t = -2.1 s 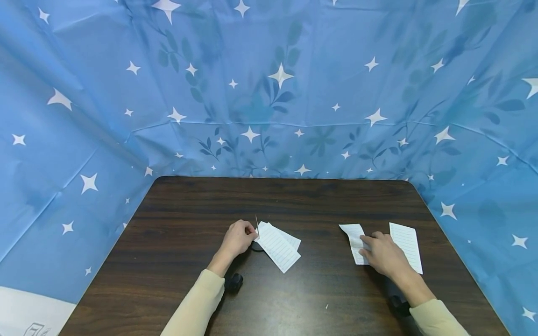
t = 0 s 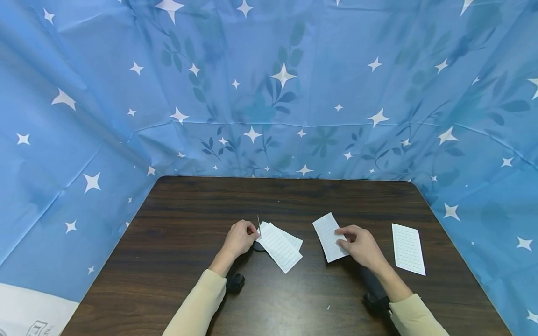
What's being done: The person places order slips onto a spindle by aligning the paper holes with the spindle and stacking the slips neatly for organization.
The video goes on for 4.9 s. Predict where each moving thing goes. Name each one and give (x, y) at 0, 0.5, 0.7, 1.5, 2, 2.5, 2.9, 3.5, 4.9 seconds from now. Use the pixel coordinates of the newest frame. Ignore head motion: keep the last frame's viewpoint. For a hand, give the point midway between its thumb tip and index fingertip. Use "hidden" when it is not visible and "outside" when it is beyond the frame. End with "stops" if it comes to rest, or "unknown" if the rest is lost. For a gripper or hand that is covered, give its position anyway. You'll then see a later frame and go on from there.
white lined order slip: (331, 237) (325, 234) (323, 234) (316, 232) (311, 230) (307, 229) (303, 228) (297, 225) (281, 222)
left hand: (261, 236) (261, 236) (261, 236) (261, 236) (261, 236) (261, 236) (260, 236) (260, 235) (257, 221)
right hand: (342, 239) (337, 236) (334, 235) (328, 233) (322, 231) (317, 230) (313, 228) (308, 226) (294, 223)

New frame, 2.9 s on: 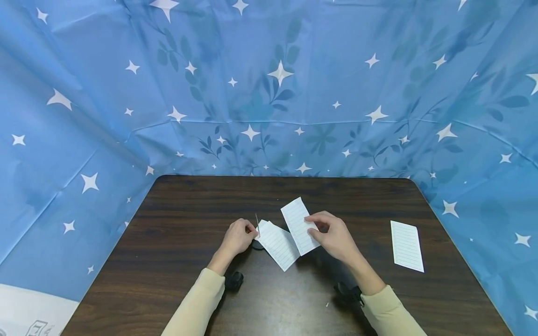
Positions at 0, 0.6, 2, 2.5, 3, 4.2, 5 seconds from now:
white lined order slip: (301, 226) (295, 224) (279, 221) (275, 223) (273, 226) (273, 230) (273, 239)
left hand: (259, 234) (259, 234) (255, 220) (250, 210) (256, 207) (257, 213) (259, 223)
right hand: (312, 226) (306, 224) (292, 221) (287, 223) (285, 224) (283, 232) (284, 240)

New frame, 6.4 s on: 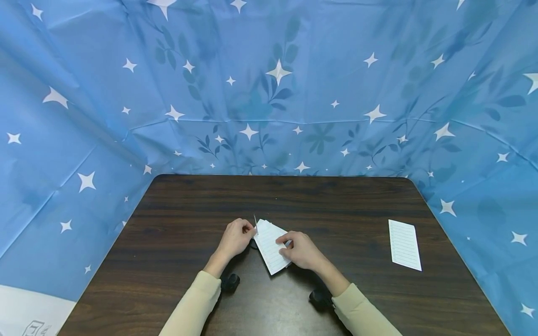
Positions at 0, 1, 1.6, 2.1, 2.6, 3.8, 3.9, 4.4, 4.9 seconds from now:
right hand: (282, 249) (284, 250) (289, 248) (301, 250) (318, 253) (358, 242) (364, 240) (378, 234) (395, 232)

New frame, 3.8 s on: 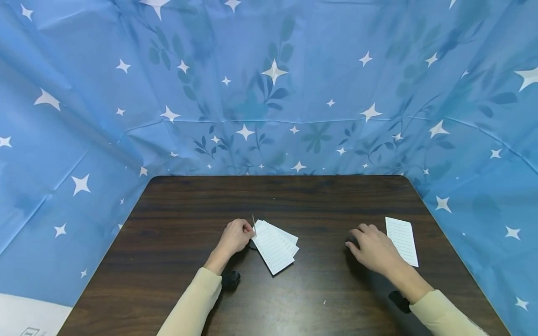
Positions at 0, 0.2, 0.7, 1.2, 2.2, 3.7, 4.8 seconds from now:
white lined order slip: (402, 241) (402, 241) (402, 241) (402, 241) (395, 241) (381, 241) (353, 241)
right hand: (355, 240) (361, 238) (376, 232) (392, 229) (406, 241) (393, 239) (367, 238)

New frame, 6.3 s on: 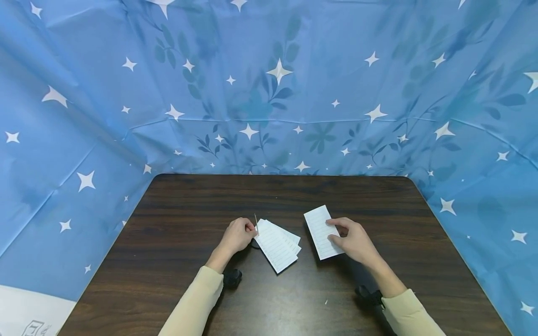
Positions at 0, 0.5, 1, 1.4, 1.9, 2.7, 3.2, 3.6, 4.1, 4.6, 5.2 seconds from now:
white lined order slip: (324, 232) (316, 231) (308, 229) (301, 227) (292, 224) (279, 223) (274, 224) (272, 225) (270, 228) (270, 230) (269, 233)
left hand: (259, 233) (258, 233) (258, 233) (258, 233) (259, 233) (255, 220) (251, 206) (254, 206) (255, 208) (255, 209) (255, 214)
right hand: (334, 230) (327, 228) (317, 228) (309, 225) (301, 223) (290, 221) (285, 220) (281, 222) (280, 225) (278, 227) (277, 233)

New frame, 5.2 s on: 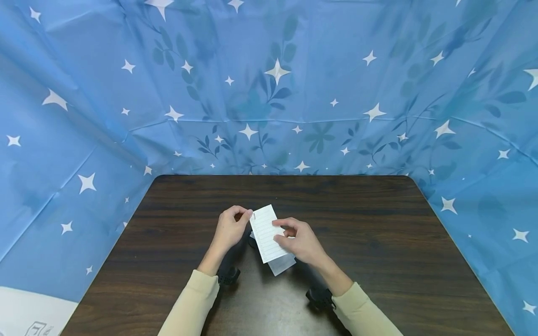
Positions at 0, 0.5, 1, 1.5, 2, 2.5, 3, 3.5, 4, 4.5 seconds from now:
white lined order slip: (268, 233) (269, 240) (269, 245) (268, 248) (269, 250) (269, 251) (272, 250) stops
left hand: (255, 214) (256, 220) (257, 224) (258, 227) (259, 229) (259, 231) stops
right hand: (277, 233) (277, 239) (277, 243) (278, 247) (278, 251) (280, 252) (284, 249) stops

